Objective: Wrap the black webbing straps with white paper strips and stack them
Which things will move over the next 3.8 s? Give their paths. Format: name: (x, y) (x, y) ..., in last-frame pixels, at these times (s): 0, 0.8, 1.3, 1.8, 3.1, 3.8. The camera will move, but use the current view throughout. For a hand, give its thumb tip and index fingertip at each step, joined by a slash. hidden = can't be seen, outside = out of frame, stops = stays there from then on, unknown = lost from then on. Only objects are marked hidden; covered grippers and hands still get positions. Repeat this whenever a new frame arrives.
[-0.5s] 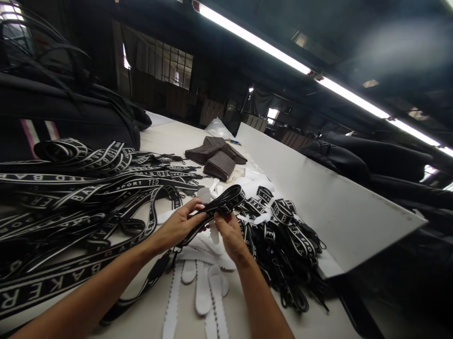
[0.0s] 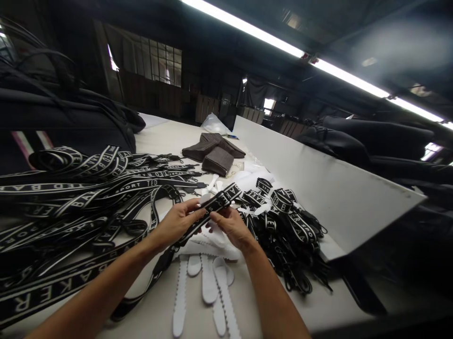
black lettered webbing strap: (207, 210) (196, 210) (202, 224) (203, 230) (204, 230) (202, 226)
left hand: (209, 210)/(211, 209) (199, 208)/(200, 206) (199, 217)/(199, 221) (205, 212)/(207, 215) (206, 216)/(205, 214) (197, 210)/(197, 216)
right hand: (211, 214)/(209, 211) (203, 228)/(202, 212) (208, 217)/(205, 219) (204, 215)/(204, 215) (208, 216)/(206, 221) (204, 212)/(205, 227)

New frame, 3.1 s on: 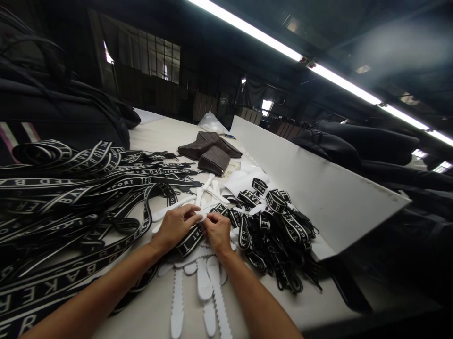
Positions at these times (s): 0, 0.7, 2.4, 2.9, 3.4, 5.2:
black lettered webbing strap: (198, 230) (200, 225) (293, 209) stops
white paper strip: (202, 216) (197, 215) (285, 215) (285, 215) (285, 215) hidden
black lettered webbing strap: hidden hidden (6, 306) (6, 306) (43, 199) hidden
left hand: (201, 215)/(200, 213) (192, 209)/(191, 215) (192, 239)/(196, 236) unknown

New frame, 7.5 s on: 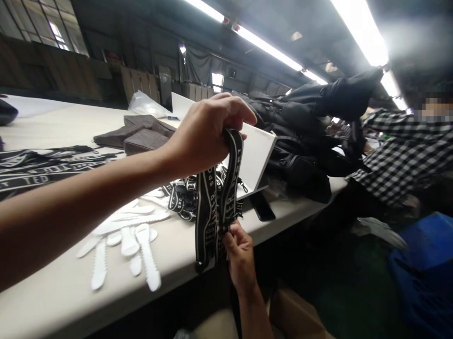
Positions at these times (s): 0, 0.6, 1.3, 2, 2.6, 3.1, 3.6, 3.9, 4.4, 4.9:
black lettered webbing strap: (221, 193) (193, 189) (168, 183) (186, 204) (170, 194) (121, 199) (86, 149) (80, 144) (46, 159) (54, 170)
left hand: (244, 134)/(250, 126) (198, 112)/(202, 107) (162, 117)/(166, 114) (162, 181)/(194, 158) (173, 189)/(190, 181) (124, 204)/(141, 195) (88, 161)/(93, 155) (80, 160)/(83, 158) (53, 158)/(64, 160) (58, 170)/(65, 171)
right hand: (225, 232)/(222, 239) (204, 223)/(204, 233) (183, 239)/(181, 229) (197, 182)/(189, 168) (172, 173)/(172, 169) (131, 171)/(142, 166) (81, 119)/(101, 118) (79, 122)/(91, 117) (111, 184)/(118, 182) (125, 211)/(126, 213)

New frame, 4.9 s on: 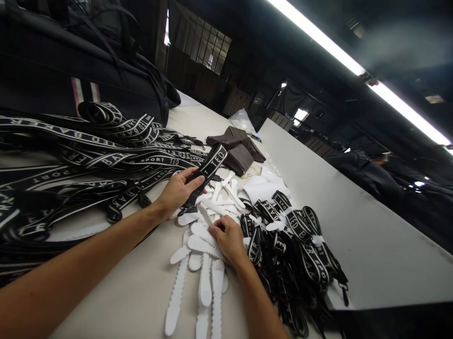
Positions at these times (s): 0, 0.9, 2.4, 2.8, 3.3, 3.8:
black lettered webbing strap: (204, 173) (221, 216) (218, 190) (229, 203) (228, 205) (226, 223)
white paper strip: (207, 218) (230, 226) (250, 220) (248, 222) (252, 218) (242, 225)
left hand: (209, 178)/(206, 175) (228, 213)/(227, 214) (220, 199)/(216, 188) (230, 210)/(230, 202) (231, 209)/(231, 200) (234, 221)/(233, 214)
right hand: (212, 227)/(213, 230) (234, 215)/(226, 217) (251, 214)/(250, 214) (251, 213)/(249, 215) (252, 212)/(252, 216) (239, 218)/(239, 216)

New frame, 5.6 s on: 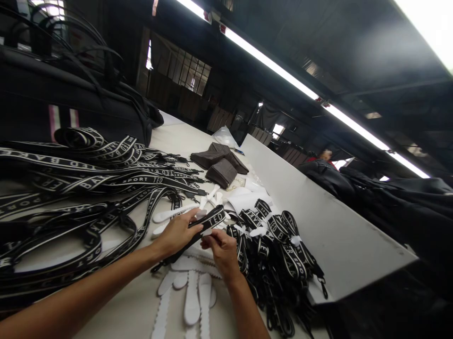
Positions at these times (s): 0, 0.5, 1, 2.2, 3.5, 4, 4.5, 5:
black lettered webbing strap: (199, 230) (200, 245) (201, 247) (202, 254) (199, 237) (259, 223) (289, 242) (289, 242)
white paper strip: (203, 231) (209, 229) (210, 229) (212, 241) (205, 229) (257, 217) (292, 235) (292, 235)
black lettered webbing strap: hidden hidden hidden hidden hidden hidden (129, 244) (135, 218)
left hand: (204, 226)/(203, 217) (205, 231)/(203, 237) (209, 229)/(208, 231) (217, 256)/(225, 258) (210, 218)/(203, 225) (203, 204)/(199, 208) (205, 227)/(206, 232) unknown
right hand: (206, 236)/(204, 235) (209, 232)/(208, 236) (212, 231)/(212, 237) (207, 236)/(206, 240) (211, 229)/(209, 247) (266, 213)/(258, 211) (243, 211)/(243, 204) (140, 193)/(154, 202)

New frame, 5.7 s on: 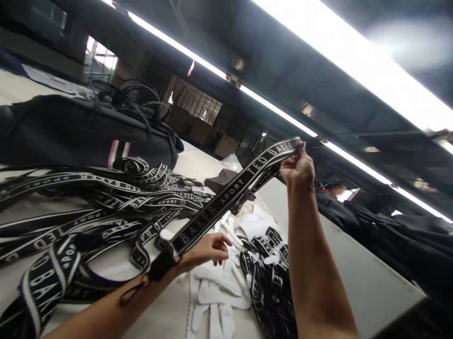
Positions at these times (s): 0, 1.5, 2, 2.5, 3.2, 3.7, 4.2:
black lettered webbing strap: (230, 193) outside (239, 336) outside outside outside outside
right hand: (299, 139)/(299, 147) outside outside outside outside outside unknown

